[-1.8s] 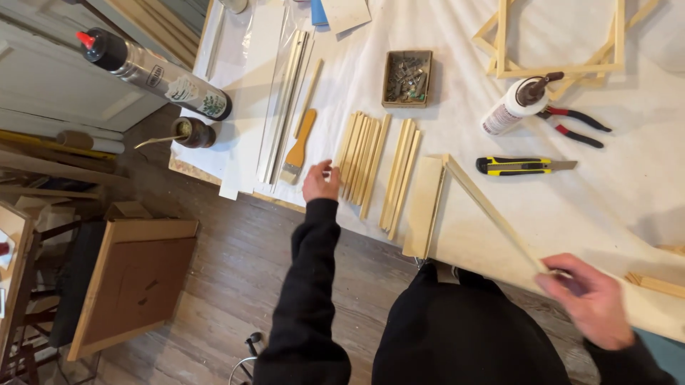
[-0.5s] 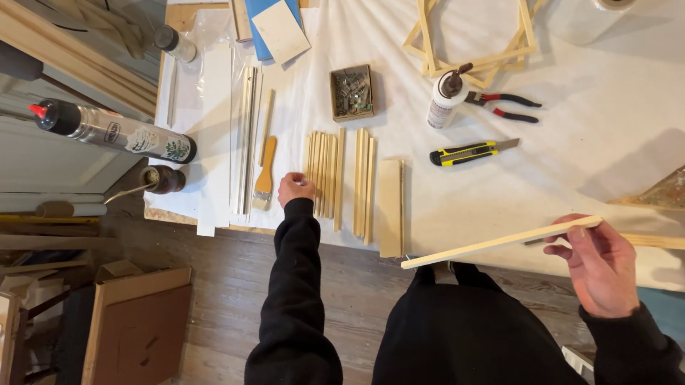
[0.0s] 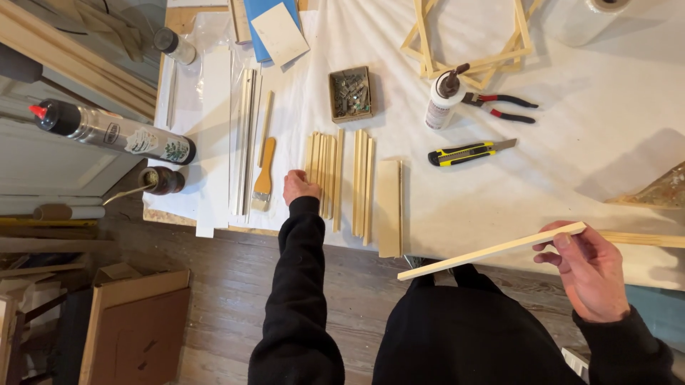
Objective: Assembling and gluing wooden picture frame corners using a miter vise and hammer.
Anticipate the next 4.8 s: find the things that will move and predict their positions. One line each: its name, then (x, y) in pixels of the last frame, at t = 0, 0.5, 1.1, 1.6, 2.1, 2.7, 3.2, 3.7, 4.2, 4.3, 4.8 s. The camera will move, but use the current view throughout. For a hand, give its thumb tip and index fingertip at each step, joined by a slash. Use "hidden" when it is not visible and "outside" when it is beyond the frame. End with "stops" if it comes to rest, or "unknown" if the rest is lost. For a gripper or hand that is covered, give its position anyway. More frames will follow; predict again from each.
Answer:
long wooden frame strip: (491, 251) (476, 247) (440, 240) (459, 255) (470, 238) (463, 250) (467, 244) (470, 252) (452, 264) (453, 269) (458, 256)
short wooden frame strip: (310, 167) (290, 165) (459, 261) (459, 253) (424, 268) (445, 238) (463, 245) (463, 252) (464, 258) (462, 260) (469, 247)
left hand: (310, 184)/(302, 175) (298, 168)/(287, 161) (439, 245)/(436, 233) (445, 262)/(456, 251) (433, 257)/(432, 234) (445, 245)/(442, 219) (462, 257)/(467, 227) (462, 265)/(466, 250) (476, 264)/(477, 246) (479, 265)/(478, 248) (485, 251)/(480, 236)
right hand: (563, 237)/(552, 230) (542, 233)/(532, 223) (480, 237)/(478, 233) (470, 242)/(465, 234) (518, 240)/(512, 226) (477, 237)/(474, 221) (474, 249)/(474, 234) (489, 247)/(494, 222) (492, 250)/(502, 226) (491, 252)/(501, 228) (492, 245)/(503, 221)

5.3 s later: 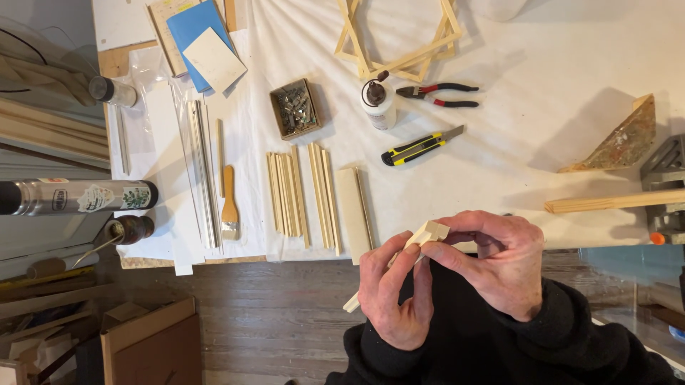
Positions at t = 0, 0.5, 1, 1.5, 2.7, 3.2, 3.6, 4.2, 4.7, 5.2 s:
long wooden frame strip: (399, 267) (398, 267) (390, 271) (379, 272) (372, 268) (369, 269) (370, 268) (367, 269) (368, 270) (363, 273)
short wooden frame strip: (404, 258) (403, 257) (392, 268) (383, 267) (375, 264) (373, 265) (373, 265) (373, 268) (375, 268) (371, 272)
left hand: (424, 257)/(412, 243) (422, 255)/(413, 241) (421, 263)/(414, 247) (429, 260)/(411, 237) (416, 246)/(390, 233) (413, 248)/(389, 234) (413, 248)/(390, 235) (415, 261)/(396, 237) (421, 259)/(403, 233) (417, 252)/(402, 233)
right hand: (432, 247)/(437, 224) (433, 247)/(438, 223) (453, 253)/(439, 223) (448, 255)/(439, 232) (418, 252)/(423, 229) (417, 254)/(419, 233) (415, 254)/(418, 236) (438, 255)/(419, 230) (445, 260)/(425, 237) (436, 247)/(429, 249)

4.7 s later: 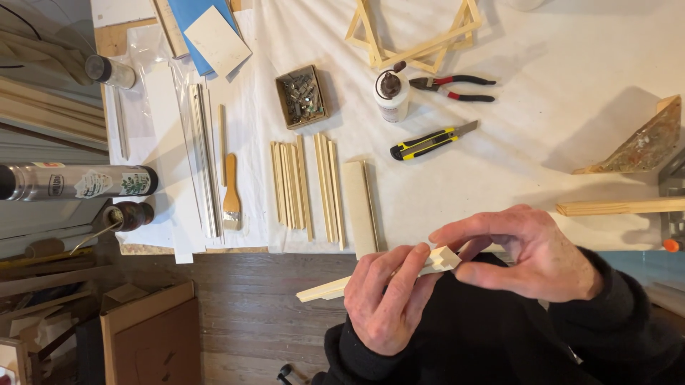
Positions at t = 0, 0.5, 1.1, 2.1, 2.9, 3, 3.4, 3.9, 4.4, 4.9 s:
long wooden frame strip: (379, 277) (373, 279) (331, 295) (325, 308) (329, 307) (329, 306) (331, 305) (333, 305) (335, 306) (320, 328)
short wooden frame strip: (386, 275) (382, 278) (338, 292) (334, 305) (338, 305) (339, 304) (341, 303) (342, 303) (345, 304) (330, 324)
white glue bottle: (392, 94) (392, 94) (392, 94) (502, 165) (456, 178) (460, 174) (466, 170) (465, 171) (477, 152) (395, 68)
left hand: (435, 268)/(420, 242) (432, 261)/(418, 241) (378, 269)/(361, 249) (376, 277)/(358, 259) (388, 282)/(369, 261) (388, 281)/(370, 260) (390, 281)/(372, 258) (391, 281)/(374, 258) (394, 285)/(377, 262) (368, 297)/(351, 278)
right hand: (461, 269)/(440, 244) (451, 254)/(443, 256) (429, 104)/(370, 117) (572, 178)/(526, 103) (475, 201)/(477, 128) (473, 201)/(484, 129) (472, 201)/(499, 126) (464, 199)/(492, 134) (472, 182)/(499, 127) (388, 93)/(389, 45)

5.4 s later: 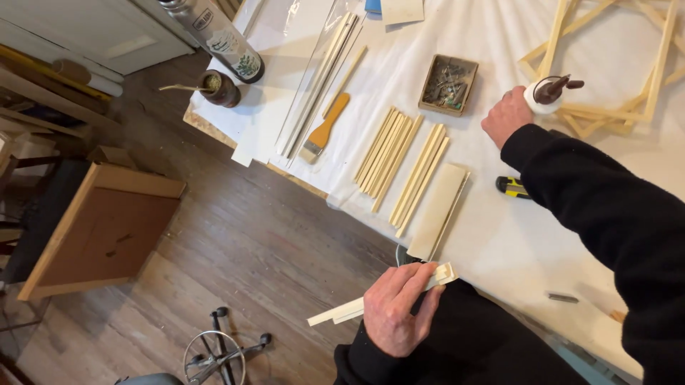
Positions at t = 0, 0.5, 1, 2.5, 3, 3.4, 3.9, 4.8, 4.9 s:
long wooden frame strip: (381, 298) (421, 297) (563, 372) outside outside outside outside outside outside
short wooden frame strip: (391, 298) (417, 297) (516, 354) outside outside outside outside outside outside
left hand: (439, 288)/(434, 265) (476, 310)/(480, 284) outside outside outside outside outside outside outside
right hand: (504, 124)/(506, 123) (546, 289)/(527, 264) outside outside outside outside outside outside outside

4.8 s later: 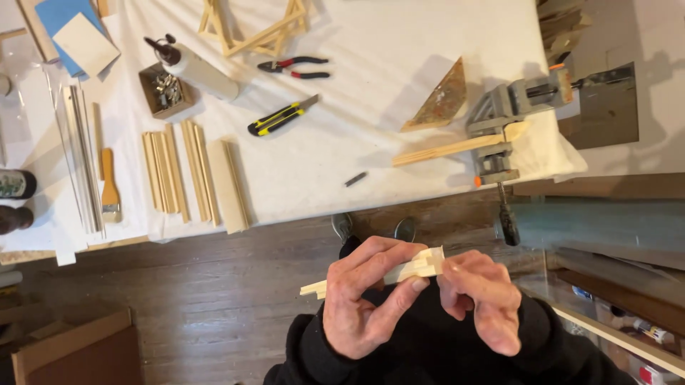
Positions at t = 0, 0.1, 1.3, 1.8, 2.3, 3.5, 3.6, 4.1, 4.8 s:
long wooden frame strip: (371, 275) (380, 268) (395, 175) (468, 151) (488, 77) (471, 79) (468, 76) (470, 72) (473, 66)
short wooden frame strip: (379, 278) (385, 273) (404, 209) (465, 189) (446, 156) (422, 167) stops
paint-stained triangular block: (440, 102) (440, 102) (440, 102) (440, 102) (440, 102) (416, 110) (424, 102) (463, 112) (463, 113)
left hand: (422, 280)/(420, 247) (424, 272)/(423, 241) (447, 239)/(467, 226) (493, 198)/(516, 185) (458, 152)/(474, 131) (392, 138)/(389, 130) (402, 135)/(401, 128) (435, 141)/(431, 135) (433, 155)/(421, 135)
right hand: (498, 315)/(447, 264) (524, 317)/(467, 265) (427, 178)/(415, 130) (468, 154)/(443, 126) (484, 82)/(492, 44) (475, 83)/(478, 56) (474, 83)/(477, 57) (476, 79)/(480, 51) (488, 84)/(490, 53)

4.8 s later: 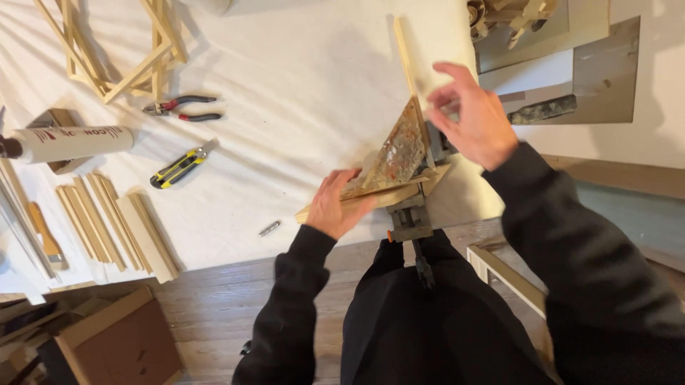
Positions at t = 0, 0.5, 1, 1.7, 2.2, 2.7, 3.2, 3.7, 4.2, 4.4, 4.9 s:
left hand: (370, 198)/(359, 171) (347, 211)/(357, 184) (344, 212)/(355, 187) (346, 215)/(358, 201) (375, 208)/(392, 197) (391, 207)/(398, 196) (395, 207)/(399, 198) (398, 207)/(402, 200) (405, 209)/(405, 199) (412, 210)/(417, 194) (428, 206)/(435, 172)
right hand: (429, 117)/(436, 71) (428, 173)/(382, 99) (427, 170)/(377, 108) (484, 240)/(481, 247) (436, 276)/(447, 252) (432, 275)/(412, 278) (433, 276)/(407, 280) (431, 282)/(423, 269) (445, 277)/(437, 267) (468, 219)/(474, 207) (426, 75)/(431, 55)

